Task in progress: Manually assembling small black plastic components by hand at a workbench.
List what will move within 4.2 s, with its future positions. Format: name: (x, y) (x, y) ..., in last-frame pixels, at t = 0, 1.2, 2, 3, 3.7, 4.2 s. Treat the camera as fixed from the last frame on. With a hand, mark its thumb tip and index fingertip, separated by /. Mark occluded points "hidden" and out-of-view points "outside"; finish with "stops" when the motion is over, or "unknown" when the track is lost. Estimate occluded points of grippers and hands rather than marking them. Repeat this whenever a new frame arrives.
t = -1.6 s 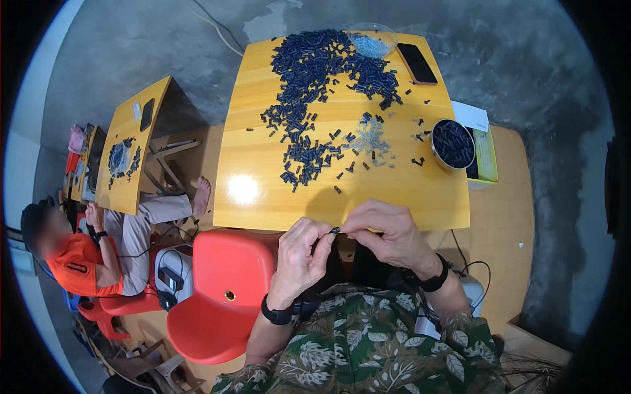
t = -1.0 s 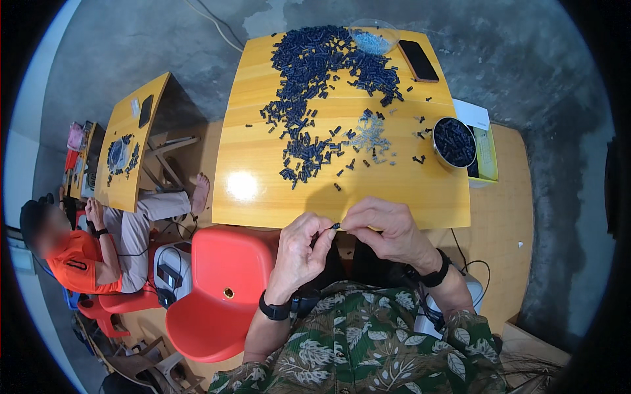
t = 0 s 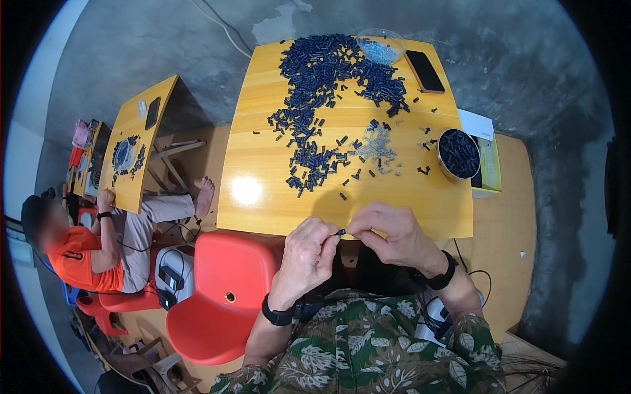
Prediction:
right hand: (358, 236)/(355, 231) (350, 226)/(349, 226) (353, 218)/(346, 226) (349, 232)/(346, 242) (355, 230)/(351, 228) (356, 232)/(354, 232)

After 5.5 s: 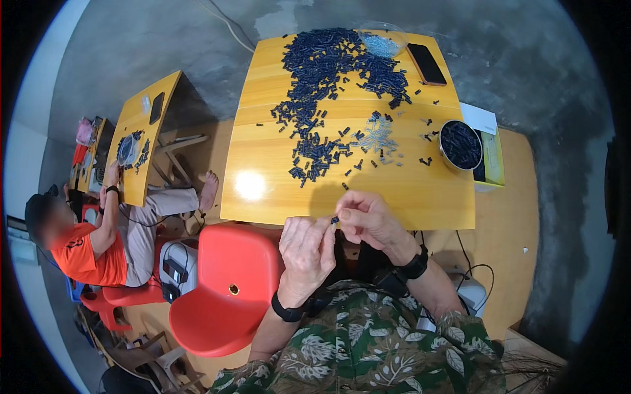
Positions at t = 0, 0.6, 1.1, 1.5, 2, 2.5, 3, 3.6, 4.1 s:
left hand: (330, 225)/(331, 219) (325, 225)/(323, 222) (329, 225)/(328, 220) (332, 227)/(329, 221) (336, 224)/(333, 220) (308, 213)/(304, 203) stops
right hand: (343, 211)/(335, 214) (337, 209)/(334, 213) (337, 200)/(332, 218) (338, 212)/(338, 230) (339, 207)/(339, 226) (454, 148)/(455, 146) (441, 172)/(442, 166) (407, 176)/(407, 172) (366, 186)/(365, 184)

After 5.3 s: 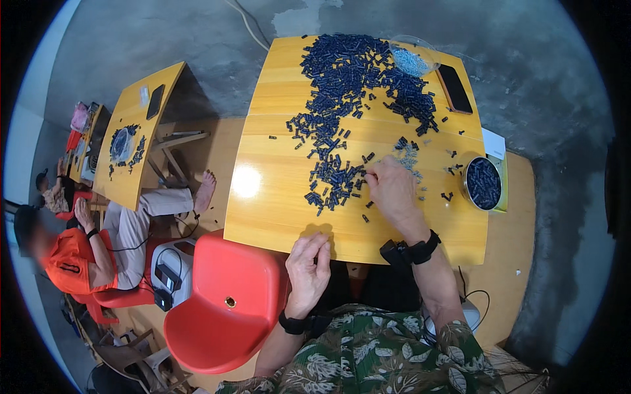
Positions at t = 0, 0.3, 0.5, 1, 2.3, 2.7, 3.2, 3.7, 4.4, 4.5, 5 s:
small black plastic sleeve: hidden (367, 173) (361, 219) (356, 260) (356, 249) (344, 243) (346, 244) (348, 246) (352, 262) stops
small metal spring: hidden hidden hidden hidden hidden hidden hidden hidden (373, 252) (374, 251) (359, 258)
left hand: (325, 245)/(324, 238) (327, 246)/(325, 238) (333, 249)/(333, 240) (353, 264)/(354, 257) (353, 255)/(354, 248) (343, 248)/(344, 243) (345, 249)/(345, 244) (347, 251)/(347, 244) (351, 268)/(351, 261) (351, 269)/(350, 262) (347, 264)/(348, 257)
right hand: (369, 176)/(371, 176) (374, 177)/(377, 175) (367, 218)/(367, 217) (376, 250)/(363, 256) (370, 252)/(372, 248) (419, 189)/(419, 187) (397, 179)/(399, 181) (399, 203)/(400, 202) (382, 247)/(373, 242) (381, 251)/(374, 246) (365, 261)/(363, 255)

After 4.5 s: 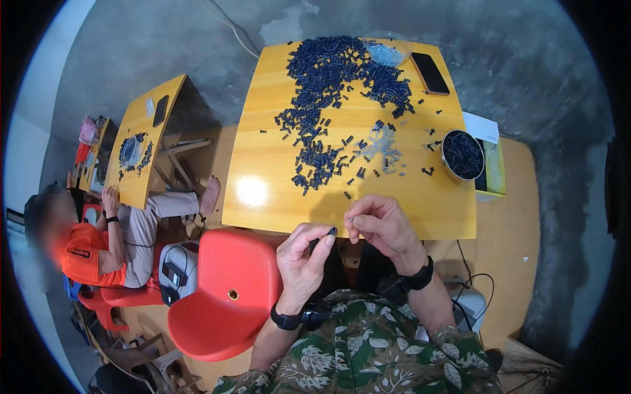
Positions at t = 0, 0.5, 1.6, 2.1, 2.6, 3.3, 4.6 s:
small black plastic sleeve: (333, 231) (332, 228) (334, 236) (330, 228) (339, 233) (343, 235) (346, 233)
small metal spring: (351, 219) (337, 226) hidden hidden hidden hidden hidden
small black plastic insert: (348, 195) (348, 195) (348, 195) (346, 206) (348, 230) (349, 235) (353, 231)
right hand: (358, 218)/(351, 214) (343, 228)/(341, 222) (357, 212)/(358, 214) (349, 210)/(349, 208) (356, 230)/(350, 226) (355, 238)/(355, 233) (360, 232)/(357, 230)

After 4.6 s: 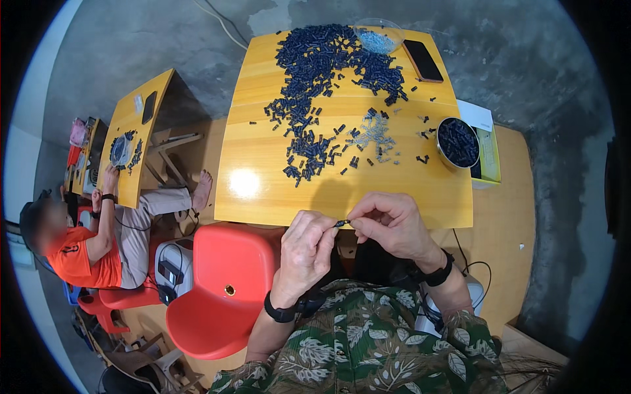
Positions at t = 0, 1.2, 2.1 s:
small black plastic insert: (347, 222) (335, 217) hidden
right hand: (355, 222)/(352, 220) (338, 207)/(332, 219) (331, 231)/(321, 236)

